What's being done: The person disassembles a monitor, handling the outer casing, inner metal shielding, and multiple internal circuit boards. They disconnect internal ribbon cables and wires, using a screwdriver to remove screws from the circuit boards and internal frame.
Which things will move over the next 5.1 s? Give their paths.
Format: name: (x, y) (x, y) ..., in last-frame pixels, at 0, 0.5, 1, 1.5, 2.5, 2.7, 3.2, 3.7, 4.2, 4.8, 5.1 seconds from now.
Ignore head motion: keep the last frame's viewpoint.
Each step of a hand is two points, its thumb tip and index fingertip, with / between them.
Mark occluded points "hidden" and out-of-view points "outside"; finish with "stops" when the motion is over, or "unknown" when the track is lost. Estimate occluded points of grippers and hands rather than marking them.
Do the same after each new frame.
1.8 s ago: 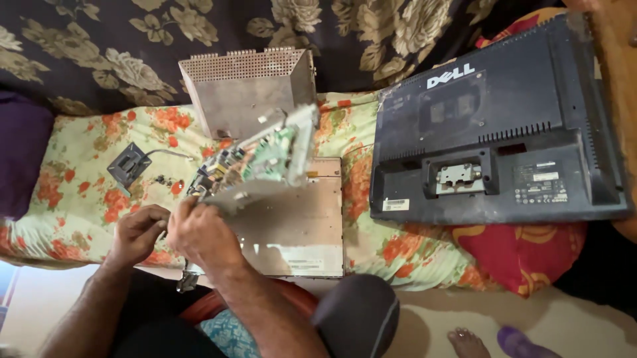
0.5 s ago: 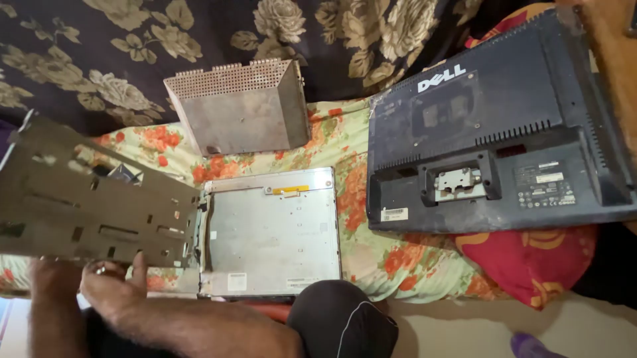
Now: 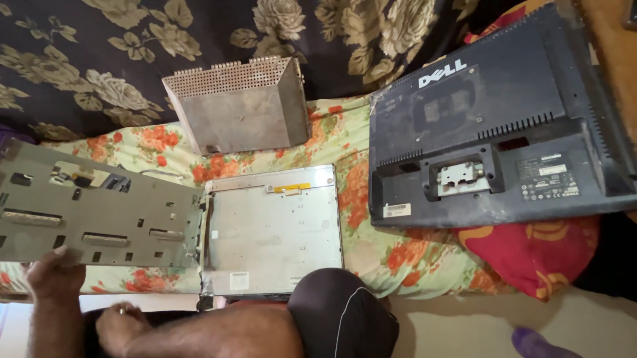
grey metal mounting frame: (98, 211) (103, 221) (98, 214) (97, 217) (98, 224) (99, 225) (99, 217) (95, 222) (100, 217) (116, 216) (151, 208)
yellow-handled screwdriver: (122, 311) (115, 283) (108, 254) (110, 254) (107, 188) (133, 192) (137, 216) (140, 237) (143, 254) (34, 263) (77, 244)
left hand: (63, 254)/(53, 238) (64, 261)/(56, 247) (64, 256)/(60, 242) (59, 254)/(58, 240) (57, 252)/(62, 238) (62, 258)/(69, 244) (52, 261)/(62, 247) (41, 258)/(56, 245) (34, 259)/(52, 244) (51, 241)/(75, 228) (85, 240)/(110, 228)
right hand: (136, 312)/(130, 316) (126, 295)/(125, 288) (119, 246)/(108, 239) (128, 251)/(116, 250) (121, 196)/(105, 183) (152, 206)/(145, 199) (185, 255)/(184, 255) (185, 262)/(182, 260) (159, 249)/(154, 248) (30, 283)/(48, 235) (64, 258)/(107, 230)

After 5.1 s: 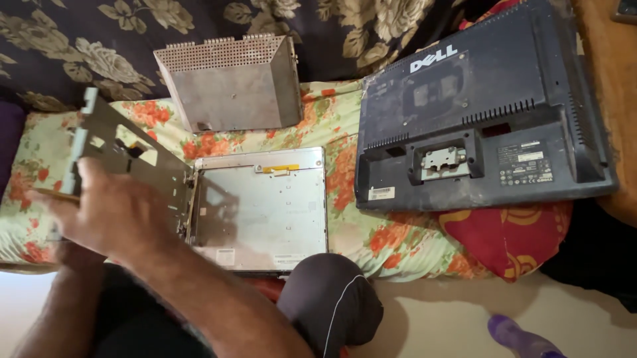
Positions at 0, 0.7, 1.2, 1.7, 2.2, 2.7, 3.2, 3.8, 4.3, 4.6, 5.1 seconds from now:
grey metal mounting frame: (134, 171) (228, 185) (253, 202) (257, 204) (256, 208) (257, 203) (256, 209) (259, 219) (251, 216) (258, 215) (263, 214)
brown power circuit board: hidden (198, 204) (234, 211) (238, 210) (236, 214) (237, 212) (237, 220) (244, 223) (239, 227) (244, 224) (246, 225)
yellow-handled screwdriver: (56, 195) (254, 206) (308, 205) (311, 204) (293, 191) (274, 176) (286, 169) (283, 178) (287, 182) (301, 171) (285, 170)
left hand: (66, 200)/(94, 192) (200, 205)/(198, 170) (243, 208)/(244, 174) (249, 206)/(248, 177) (246, 206)/(248, 181) (246, 203)/(247, 178) (248, 209)/(246, 185) (246, 214)/(249, 187) (246, 220)/(249, 194) (253, 216)/(253, 191) (257, 214)/(258, 189)
right hand: (41, 206)/(87, 186) (251, 212)/(253, 192) (311, 216)/(321, 206) (318, 220)/(334, 196) (313, 215)/(326, 205) (292, 167)/(291, 162) (298, 181)/(300, 172) (300, 186)/(298, 177) (298, 189)/(299, 191) (319, 180)/(327, 158) (303, 193)/(300, 174)

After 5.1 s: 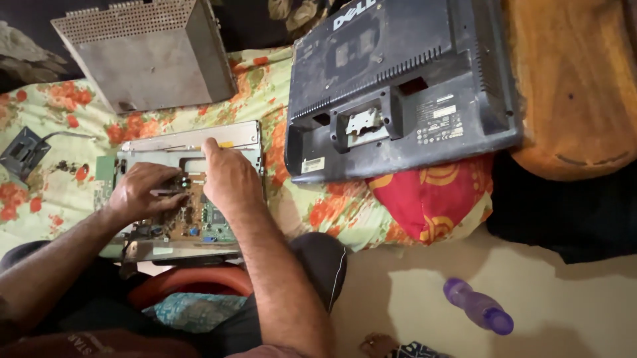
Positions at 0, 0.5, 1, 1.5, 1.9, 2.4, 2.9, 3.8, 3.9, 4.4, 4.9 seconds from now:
yellow-handled screwdriver: (194, 148) (210, 144) (198, 155) (187, 165) (180, 173) (187, 173) hidden hidden hidden hidden hidden
left hand: (182, 197)/(179, 171) (184, 201)/(180, 161) (175, 202)/(170, 164) (171, 198)/(167, 165) (168, 203)/(168, 170) (172, 204)/(172, 169) (175, 200)/(176, 165) (102, 200)/(104, 191) (103, 201)/(104, 191) (115, 214)/(117, 204) (129, 213)/(121, 200)
right hand: (218, 170)/(213, 151) (231, 146)/(239, 131) (198, 146)/(192, 125) (177, 154)/(170, 144) (204, 180)/(206, 175) (205, 177)/(213, 185) (206, 174)/(214, 185) (207, 170)/(212, 176) (202, 170)/(211, 171) (172, 162)/(173, 152) (171, 168)/(185, 175)

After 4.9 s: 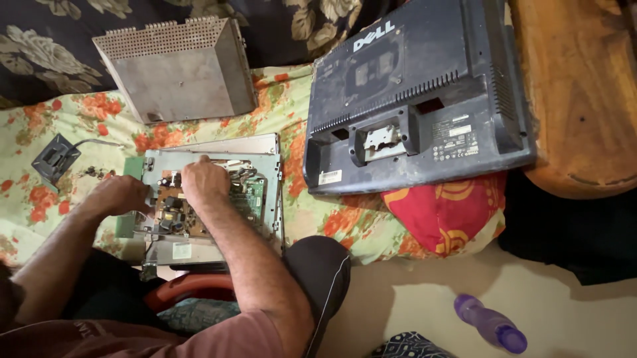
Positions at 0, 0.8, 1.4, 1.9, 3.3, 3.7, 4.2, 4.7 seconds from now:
left hand: (152, 215)/(145, 202) (151, 214)/(147, 204) (153, 215)/(149, 205) (148, 217)/(145, 205) (148, 211)/(140, 207) (147, 219)/(139, 210) (137, 201)/(137, 200) (150, 218)/(144, 207)
right hand: (196, 174)/(208, 180) (192, 187)/(202, 166) (198, 179)/(206, 179) (193, 175)/(201, 178) (195, 176)/(201, 170) (180, 177)/(185, 168) (155, 219)/(159, 217) (155, 170)/(158, 172)

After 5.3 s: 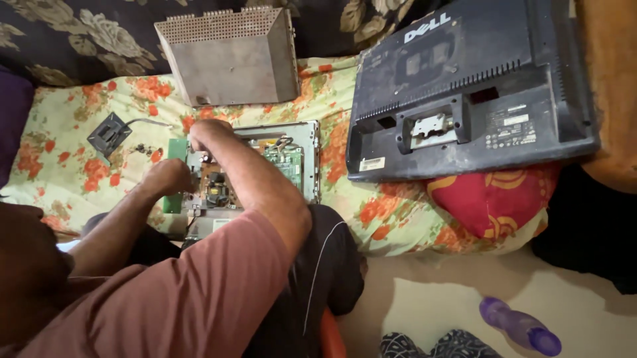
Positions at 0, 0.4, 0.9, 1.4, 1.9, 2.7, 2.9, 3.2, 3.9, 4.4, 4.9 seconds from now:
brown power circuit board: (223, 179) (209, 163) (215, 158) (219, 152) (137, 129) (224, 139) (240, 168) (217, 173) (218, 141) (218, 138) (219, 136)
yellow-handled screwdriver: hidden hidden hidden hidden hidden (290, 166) (283, 165) (274, 163) (257, 160) stops
left hand: (186, 193)/(183, 185) (210, 152)/(206, 147) (239, 108)/(230, 107) (196, 161)/(203, 153) (117, 143)/(127, 137) (195, 174)/(192, 159) (190, 158)/(184, 158) (157, 161)/(156, 164) (177, 154)/(180, 153) (182, 150)/(187, 150) (185, 151)/(189, 151)
right hand: (194, 139)/(197, 137) (208, 141)/(211, 136) (222, 135)/(224, 128) (263, 152)/(269, 146) (264, 165)/(270, 143) (275, 157)/(284, 130) (284, 152)/(277, 136) (255, 160)/(248, 148) (234, 155)/(261, 145) stops

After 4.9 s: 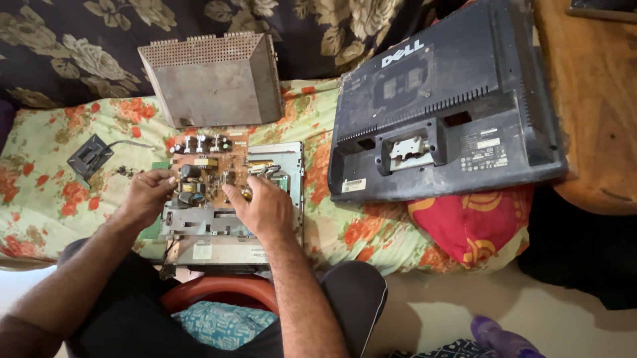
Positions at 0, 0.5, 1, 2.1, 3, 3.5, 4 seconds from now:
grey metal mounting frame: (233, 194) (233, 194) (233, 194) (233, 194) (233, 194) (231, 192) (231, 179)
brown power circuit board: (209, 171) (207, 171) (206, 171) (37, 131) (70, 172) stops
left hand: (176, 181)/(180, 180) (178, 181)/(182, 178) (180, 179)/(183, 176) (27, 155)/(33, 140) (191, 220)/(186, 197) (213, 239)/(211, 234) (211, 232)/(218, 222)
right hand: (224, 190)/(250, 177) (236, 189)/(245, 186) (237, 192)/(244, 188) (242, 177)/(255, 166) (249, 200)/(296, 165) (252, 204)/(278, 161) (247, 196)/(271, 143)

